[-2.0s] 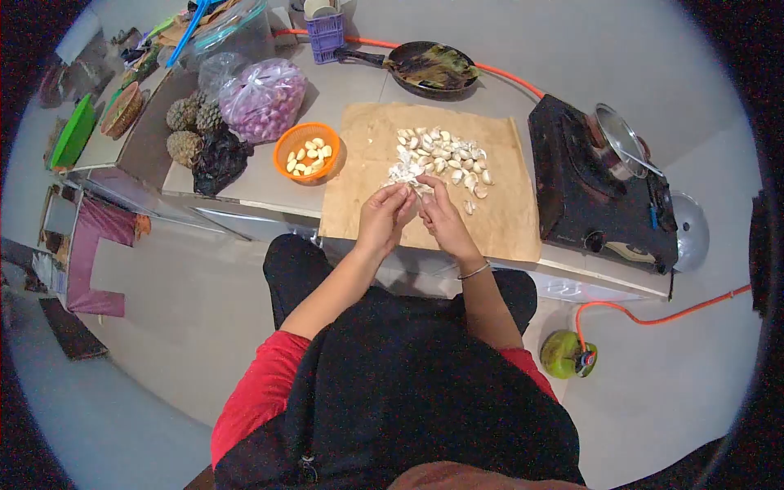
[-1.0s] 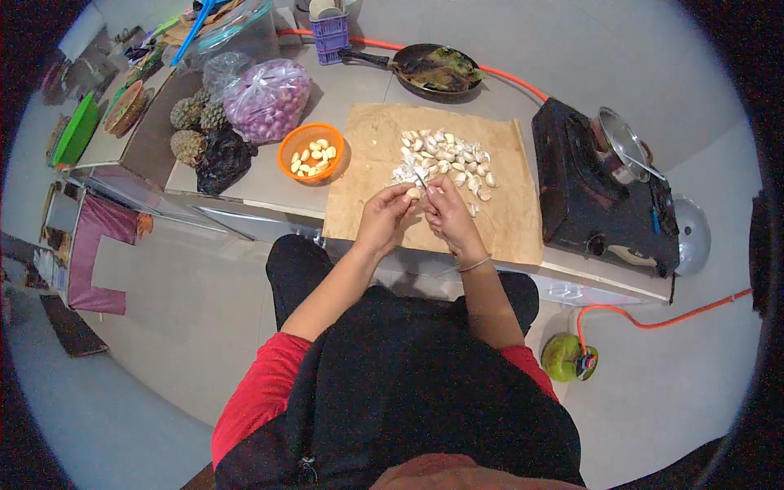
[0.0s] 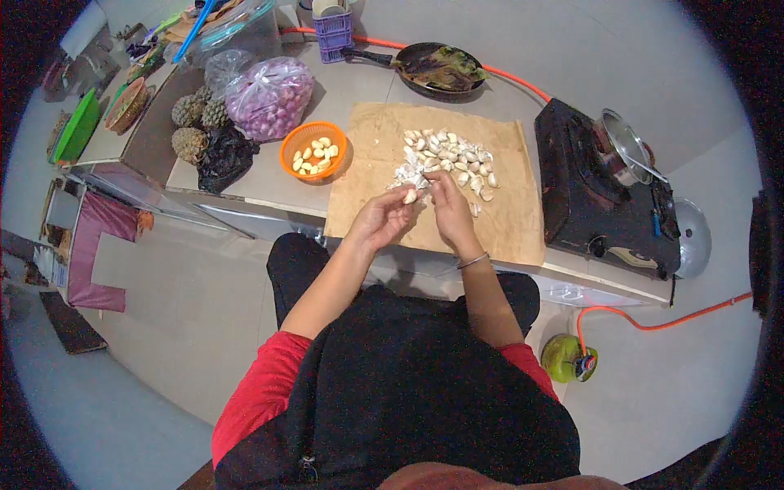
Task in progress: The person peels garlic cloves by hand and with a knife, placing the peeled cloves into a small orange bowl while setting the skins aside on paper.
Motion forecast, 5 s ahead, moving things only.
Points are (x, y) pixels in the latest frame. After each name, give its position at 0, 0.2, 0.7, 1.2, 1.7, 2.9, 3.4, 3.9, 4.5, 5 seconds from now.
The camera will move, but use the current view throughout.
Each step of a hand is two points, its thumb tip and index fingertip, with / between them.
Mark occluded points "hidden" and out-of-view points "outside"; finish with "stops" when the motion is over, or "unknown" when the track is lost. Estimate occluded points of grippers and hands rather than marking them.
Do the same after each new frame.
small paring knife: (428, 181) (436, 173) (414, 195) (415, 194) (416, 187) (418, 195) (433, 176) (418, 199) stops
garlic clove: (410, 196) (409, 194) (403, 187) stops
left hand: (401, 192)/(412, 186) (401, 194)/(412, 183) (393, 189)/(399, 178) (397, 191)/(401, 182) (393, 189)/(397, 180) (398, 195)/(400, 187) (400, 197)/(402, 183) (401, 197)/(401, 188) stops
right hand: (436, 183)/(429, 178) (443, 180)/(439, 173) (420, 193)/(412, 185) (421, 194)/(412, 188) (421, 189)/(412, 179) (424, 195)/(414, 187) (439, 185)/(437, 178) (422, 194)/(409, 189) stops

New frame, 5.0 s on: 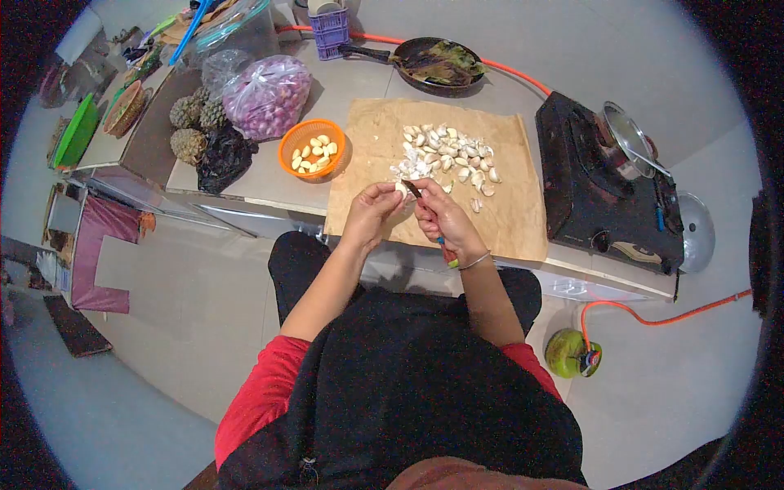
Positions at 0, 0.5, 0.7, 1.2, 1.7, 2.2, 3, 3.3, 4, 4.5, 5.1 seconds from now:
small paring knife: (419, 197) (417, 193) (415, 196) (419, 192) (416, 196) (422, 189) (415, 195) (418, 189) (486, 194) (459, 195) (421, 197)
garlic clove: (401, 187) (401, 186) (400, 185) (398, 184) (399, 185) (395, 185) (395, 185) (390, 184) (314, 147) hidden hidden
garlic clove: (477, 205) (477, 205) (477, 205) (477, 205) (477, 205) (477, 205) (477, 205) (477, 205) (445, 198) (422, 193) (410, 193)
left hand: (398, 195)/(397, 188) (396, 192)/(398, 186) (397, 194)/(398, 184) (393, 186)/(398, 176) (390, 187)/(397, 178) (390, 187)/(399, 176) (388, 185)/(398, 182) (381, 181)/(391, 180) (325, 141)/(315, 132) (415, 193)/(420, 190) (404, 194)/(409, 192)
right hand: (424, 192)/(408, 187) (422, 193)/(409, 187) (420, 193)/(407, 186) (422, 192)/(415, 182) (418, 199)/(408, 188) (426, 190)/(420, 183) (419, 193)/(409, 183) (421, 192)/(412, 178) (479, 206)/(488, 205) (434, 194)/(427, 189) (428, 203)/(421, 192)

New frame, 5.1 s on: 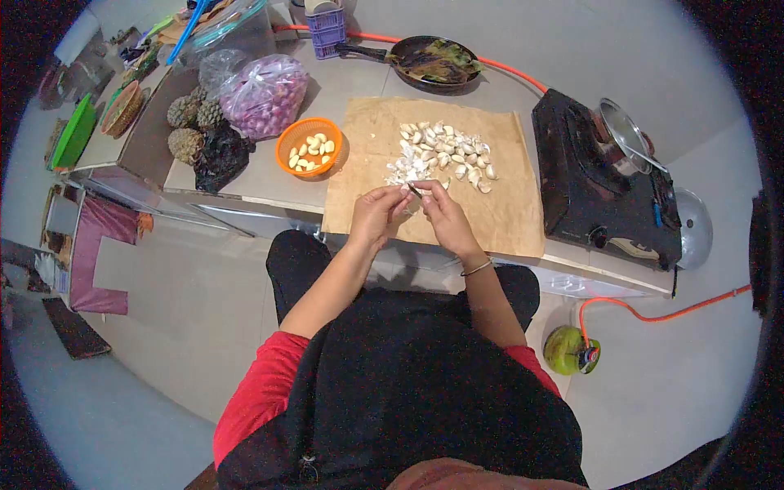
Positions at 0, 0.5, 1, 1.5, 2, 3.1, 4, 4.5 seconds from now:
small paring knife: (418, 194) (412, 190) (417, 191) (427, 174) (411, 195) (414, 191) (420, 182) (423, 185)
left hand: (401, 190)/(406, 188) (405, 197)/(405, 192) (397, 189)/(409, 188) (400, 193)/(402, 192) (392, 189)/(393, 177) (396, 192)/(397, 182) (394, 190)/(395, 181) (398, 191)/(401, 185)
right hand: (425, 199)/(418, 189) (418, 195)/(416, 192) (422, 194)/(419, 194) (433, 181)/(437, 175) (419, 195)/(406, 190) (424, 192)/(413, 186) (425, 191)/(416, 181) (424, 189)/(416, 178)

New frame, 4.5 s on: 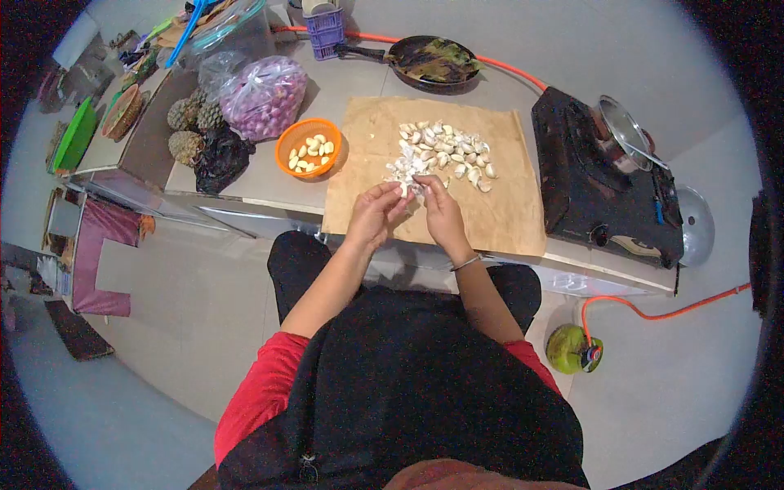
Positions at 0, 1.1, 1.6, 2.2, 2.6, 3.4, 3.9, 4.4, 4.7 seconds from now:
small paring knife: (421, 185) (421, 184) (412, 197) stops
right hand: (423, 189)/(415, 178) (428, 187)/(425, 179) (418, 195)/(404, 186) (430, 186)/(421, 175) (413, 202)/(402, 194) (421, 193)/(412, 182) (419, 195)/(408, 189) stops

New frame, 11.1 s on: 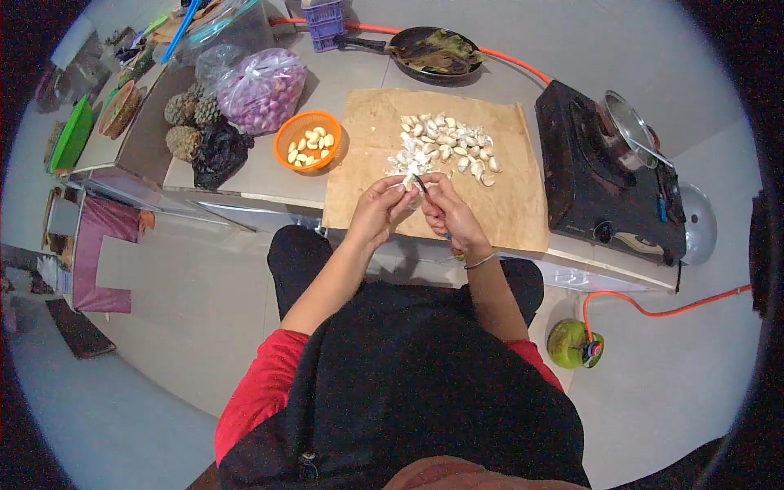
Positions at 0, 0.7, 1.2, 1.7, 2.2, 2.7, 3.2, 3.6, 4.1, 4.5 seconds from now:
small paring knife: (426, 192) (415, 198) (417, 195) (415, 191) (427, 182) (430, 185) (430, 201) (435, 184) (429, 156) (424, 137)
garlic clove: (408, 183) (400, 180) (405, 183) (404, 184) (405, 187) (406, 192) (405, 191) (405, 190) (388, 180) hidden
left hand: (401, 187)/(406, 177) (399, 189)/(397, 178) (400, 188)/(399, 180) (403, 188)/(406, 181) (403, 189)/(411, 180) (403, 194)/(405, 172) (398, 196)/(409, 177) (398, 194)/(408, 177) (378, 176)/(395, 166) (327, 135)/(322, 122)
right hand: (430, 190)/(422, 180) (420, 193)/(407, 184) (423, 191)/(411, 183) (422, 188)/(409, 183) (435, 185)/(422, 179) (432, 189)/(430, 185) (430, 189)/(417, 181) (438, 182)/(432, 177) (443, 157)/(444, 155) (426, 153)/(435, 149)

